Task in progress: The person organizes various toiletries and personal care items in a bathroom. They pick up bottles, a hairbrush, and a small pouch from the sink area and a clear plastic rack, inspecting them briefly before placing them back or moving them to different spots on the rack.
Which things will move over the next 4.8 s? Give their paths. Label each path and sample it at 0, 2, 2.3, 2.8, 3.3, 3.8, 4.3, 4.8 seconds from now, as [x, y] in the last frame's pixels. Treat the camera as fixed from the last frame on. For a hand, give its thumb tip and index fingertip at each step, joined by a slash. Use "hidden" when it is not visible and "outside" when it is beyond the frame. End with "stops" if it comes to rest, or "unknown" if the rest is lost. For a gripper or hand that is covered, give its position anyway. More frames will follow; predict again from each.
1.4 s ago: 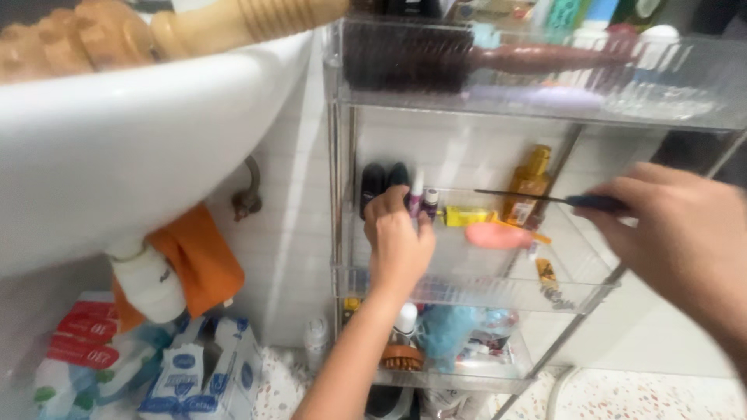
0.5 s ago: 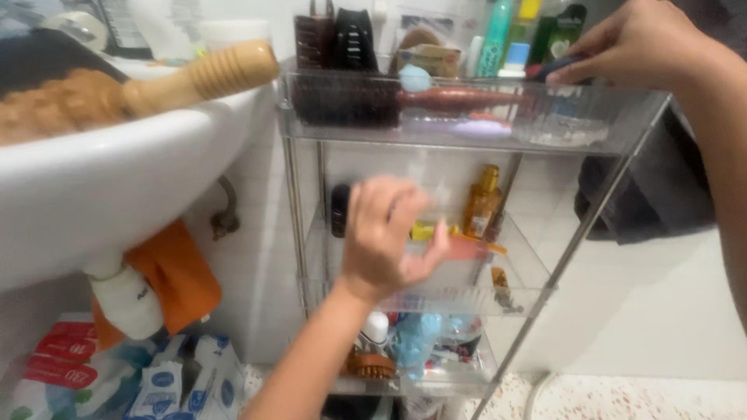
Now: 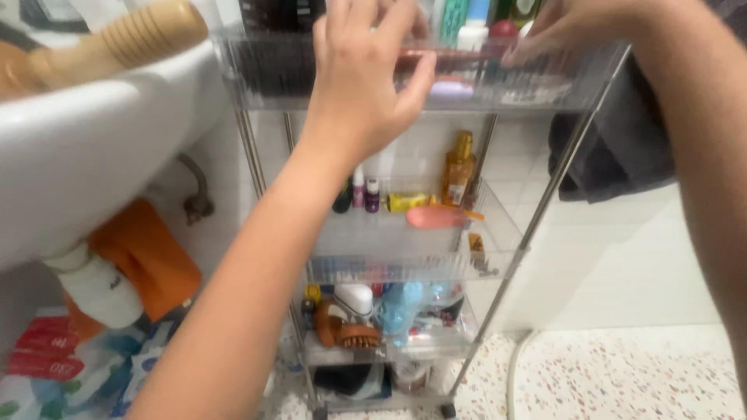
amber bottle with gold cap: [458, 170] [471, 178] [446, 155] outside hidden hidden outside outside
white roll-on bottle: [503, 90] [503, 90] [503, 90] [503, 90] [503, 90] outside outside outside
dark red roll-on bottle: [502, 37] [502, 37] [502, 37] [502, 37] [502, 37] [502, 37] outside outside
right hand: [520, 69]/[540, 50] [472, 153]/[472, 137] [467, 144]/[463, 132] [485, 74]/[500, 34] unknown

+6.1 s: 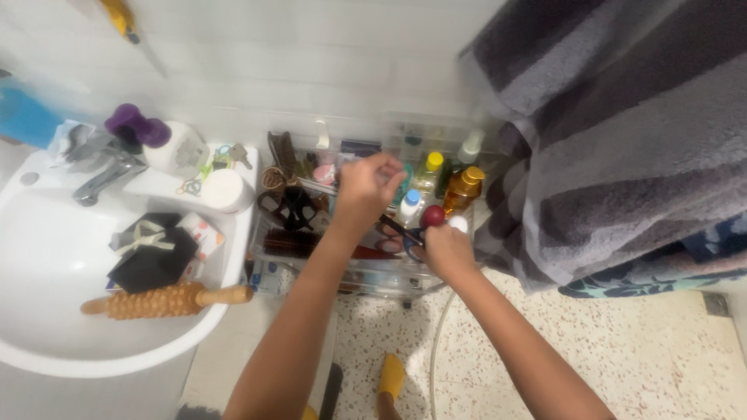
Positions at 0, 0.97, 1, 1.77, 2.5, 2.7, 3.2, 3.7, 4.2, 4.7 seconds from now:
blue-handled scissors: [405, 236] [390, 242] [383, 235] [392, 248] [295, 231] [293, 231] [297, 251] [310, 264] [314, 264] [326, 268]
small gold metal clip: hidden hidden hidden hidden [383, 220] [385, 228] [378, 235] [379, 229] [380, 225] [398, 221]
left hand: [407, 178]/[405, 169] [371, 249]/[372, 240] [363, 245]/[366, 235] [378, 246]/[381, 229] [313, 204]/[320, 225] [310, 214]/[313, 236] [301, 235]/[303, 249] [301, 268]/[307, 264] [302, 274]/[307, 274] [314, 280]/[325, 272]
right hand: [418, 251]/[431, 248] [433, 234]/[427, 235] [425, 238]/[419, 235] [419, 251]/[419, 235] [397, 225]/[389, 222] [391, 235]/[395, 226] [376, 263]/[372, 243] [390, 250]/[371, 237] [364, 238]/[370, 228] [393, 231]/[397, 210]

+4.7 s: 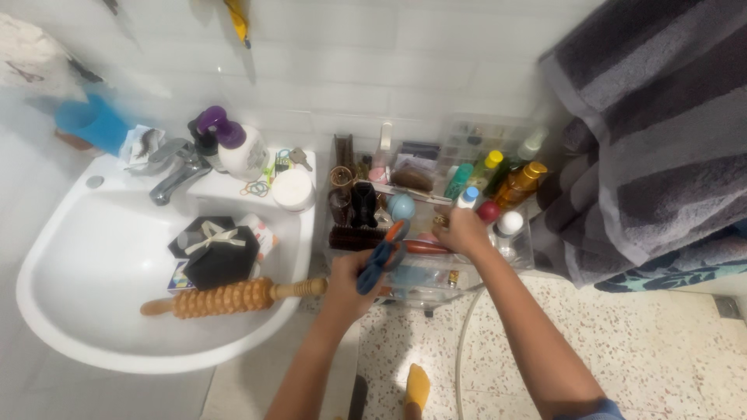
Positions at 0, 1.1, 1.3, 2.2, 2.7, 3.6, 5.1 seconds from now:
blue-handled scissors: [379, 261] [429, 235] [452, 200] [451, 277] [391, 344] [394, 236] hidden
small gold metal clip: [441, 220] [521, 217] [506, 241] [505, 280] [419, 346] [407, 230] hidden
left hand: [384, 265]/[391, 259] [432, 249]/[428, 242] [466, 216]/[457, 216] [428, 278]/[432, 266] [376, 340]/[380, 332] [378, 229]/[385, 223] [369, 251]/[379, 240]
right hand: [437, 229]/[439, 211] [512, 224]/[517, 214] [504, 242]/[505, 229] [476, 280]/[478, 245] [400, 355]/[404, 326] [405, 243]/[408, 227] [368, 232]/[369, 224]

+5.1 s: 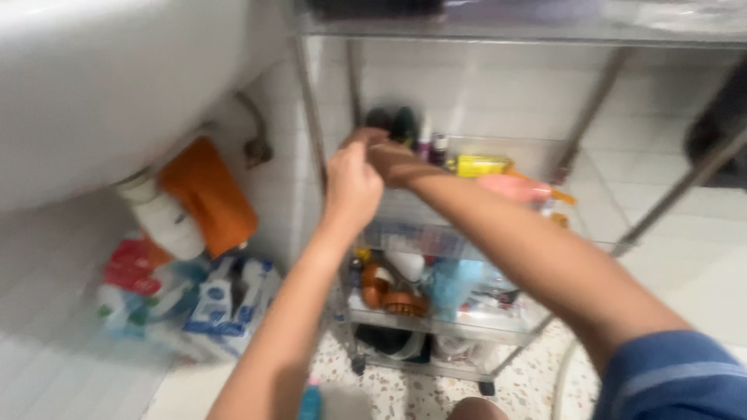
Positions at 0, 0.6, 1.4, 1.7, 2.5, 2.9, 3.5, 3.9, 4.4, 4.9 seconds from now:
orange disposable razor: [560, 196] [560, 196] [541, 195] [529, 161] [399, 197] stops
small yellow box: [482, 166] [482, 166] [482, 166] [482, 166] [471, 165] [462, 162] [474, 154] [448, 140] stops
pink silicone bottle: [511, 188] [511, 188] [511, 188] [511, 188] [511, 188] [511, 188] [511, 188] [511, 188] [499, 189] [489, 177]
left hand: [359, 162]/[378, 134] [361, 168]/[367, 137] [360, 165]/[371, 146] [358, 165]/[370, 145] stops
right hand: [358, 171]/[359, 163] [350, 179]/[349, 169] [510, 175]/[515, 173] [481, 149]/[493, 149] [474, 153]/[475, 152] [474, 167]/[475, 157] [467, 157]/[466, 141] [456, 138]/[461, 125] [489, 188]/[489, 160] [480, 181]/[484, 177]

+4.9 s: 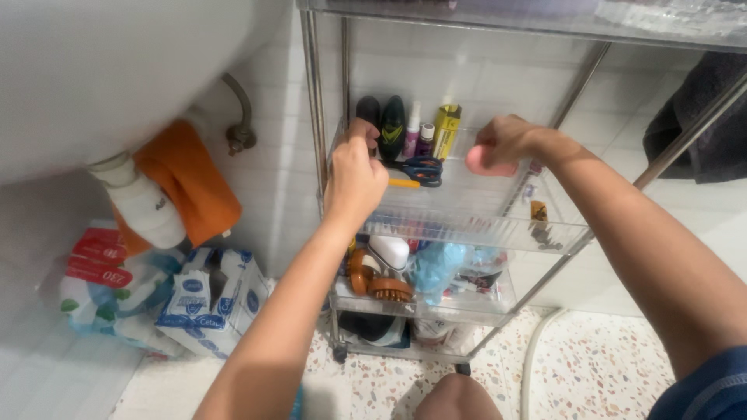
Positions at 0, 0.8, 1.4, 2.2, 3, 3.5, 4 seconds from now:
pink silicone bottle: [491, 162] [469, 139] [467, 139] [491, 140] stops
small brownish glass bottle: [536, 167] [536, 167] [536, 167] [516, 163] [469, 137] [422, 127] [428, 150]
small white and red tube: [528, 191] [528, 191] [528, 191] [528, 191] [528, 191] [499, 175] [465, 157]
left hand: [366, 158]/[371, 132] [367, 158]/[373, 132] [367, 157]/[372, 132] [369, 157]/[373, 134] [460, 161]/[450, 131] [430, 143]/[416, 117] [454, 176]/[442, 168]
right hand: [478, 168]/[481, 164] [477, 138]/[480, 114] [481, 125]/[481, 106] [511, 164]/[534, 157] [514, 109]/[515, 143] [545, 199]/[556, 200] [474, 159]/[473, 157]

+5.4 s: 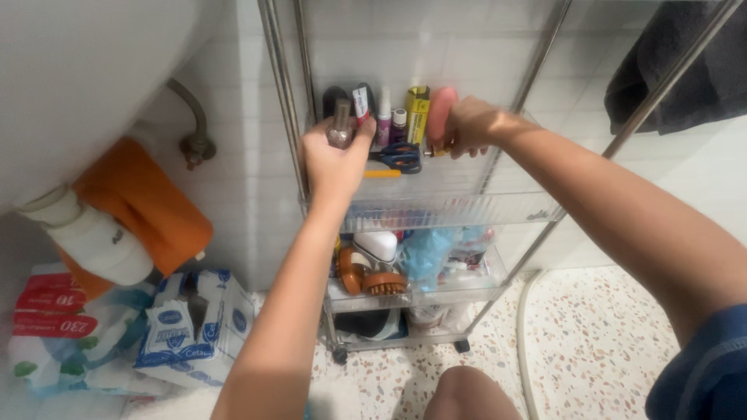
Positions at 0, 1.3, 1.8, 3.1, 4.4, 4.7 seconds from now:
small brownish glass bottle: [341, 125] [336, 120] [335, 156] hidden hidden hidden
small white and red tube: [362, 105] [358, 102] [351, 144] hidden hidden hidden
small yellow patterned tube: [441, 152] [426, 137] [426, 137] [426, 137] hidden hidden
small silver metal clip: [542, 215] [503, 206] hidden hidden hidden hidden
left hand: [372, 121]/[361, 127] [370, 118]/[360, 124] [359, 152]/[350, 158] unknown
right hand: [454, 154]/[449, 148] [508, 210]/[512, 210] [355, 217]/[359, 221] unknown

